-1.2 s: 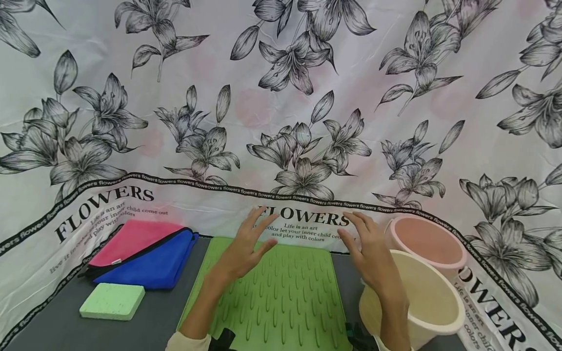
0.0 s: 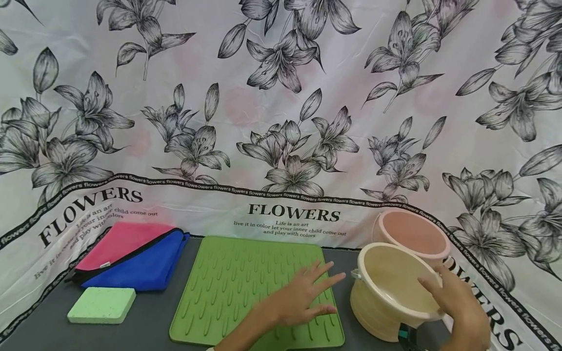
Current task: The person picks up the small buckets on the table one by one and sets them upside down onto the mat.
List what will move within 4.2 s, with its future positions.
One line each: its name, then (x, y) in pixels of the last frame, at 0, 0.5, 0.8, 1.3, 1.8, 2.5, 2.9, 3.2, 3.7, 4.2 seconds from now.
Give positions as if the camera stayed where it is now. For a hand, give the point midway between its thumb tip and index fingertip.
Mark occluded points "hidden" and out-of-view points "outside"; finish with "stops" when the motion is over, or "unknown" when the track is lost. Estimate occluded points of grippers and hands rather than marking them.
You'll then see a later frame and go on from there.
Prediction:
cream plastic bucket: (393, 292) (371, 286) (350, 266) (335, 254) (309, 245) (302, 248) (278, 241) (267, 232) (255, 231) (243, 233)
left hand: (345, 288) (347, 292) (334, 292) (325, 290) (331, 284) (273, 228) (239, 217) (227, 212) (234, 210) (224, 208)
right hand: (426, 268) (404, 253) (381, 238) (366, 229) (343, 224) (336, 226) (321, 231) (313, 229) (290, 218) (284, 219)

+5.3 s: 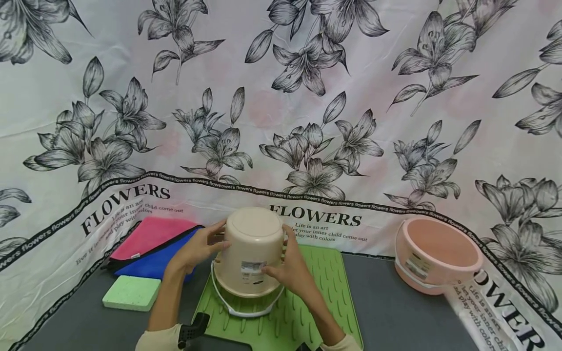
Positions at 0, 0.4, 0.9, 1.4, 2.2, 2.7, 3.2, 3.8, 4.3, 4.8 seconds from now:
right hand: (276, 246) (270, 254) (271, 251) (270, 253) (274, 253) (295, 244) (356, 232) (405, 237) (425, 252) unknown

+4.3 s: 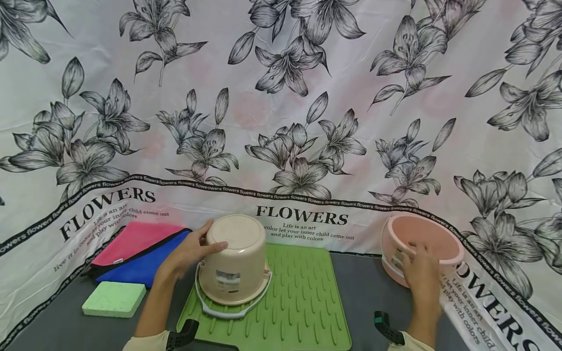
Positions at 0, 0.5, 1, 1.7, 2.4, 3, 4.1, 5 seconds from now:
pink plastic bucket: (421, 249) (418, 252) (415, 256) (408, 266) (395, 274) (388, 276) (359, 252) (314, 229)
left hand: (225, 230) (224, 229) (224, 229) (224, 228) (224, 229) (224, 229) (247, 220) (289, 240)

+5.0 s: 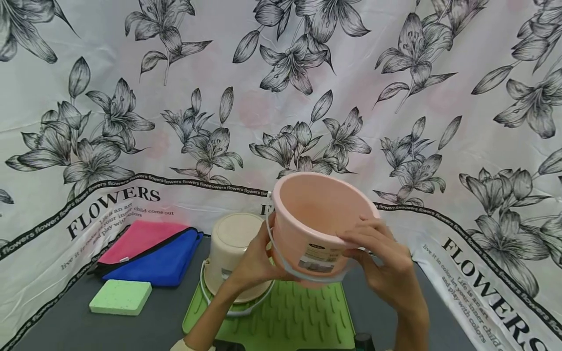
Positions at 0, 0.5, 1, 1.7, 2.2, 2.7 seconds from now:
pink plastic bucket: (321, 227) (316, 217) (317, 228) (321, 254) (319, 255) (319, 249)
right hand: (347, 243) (355, 226) (350, 228) (354, 241) (357, 232) (350, 228)

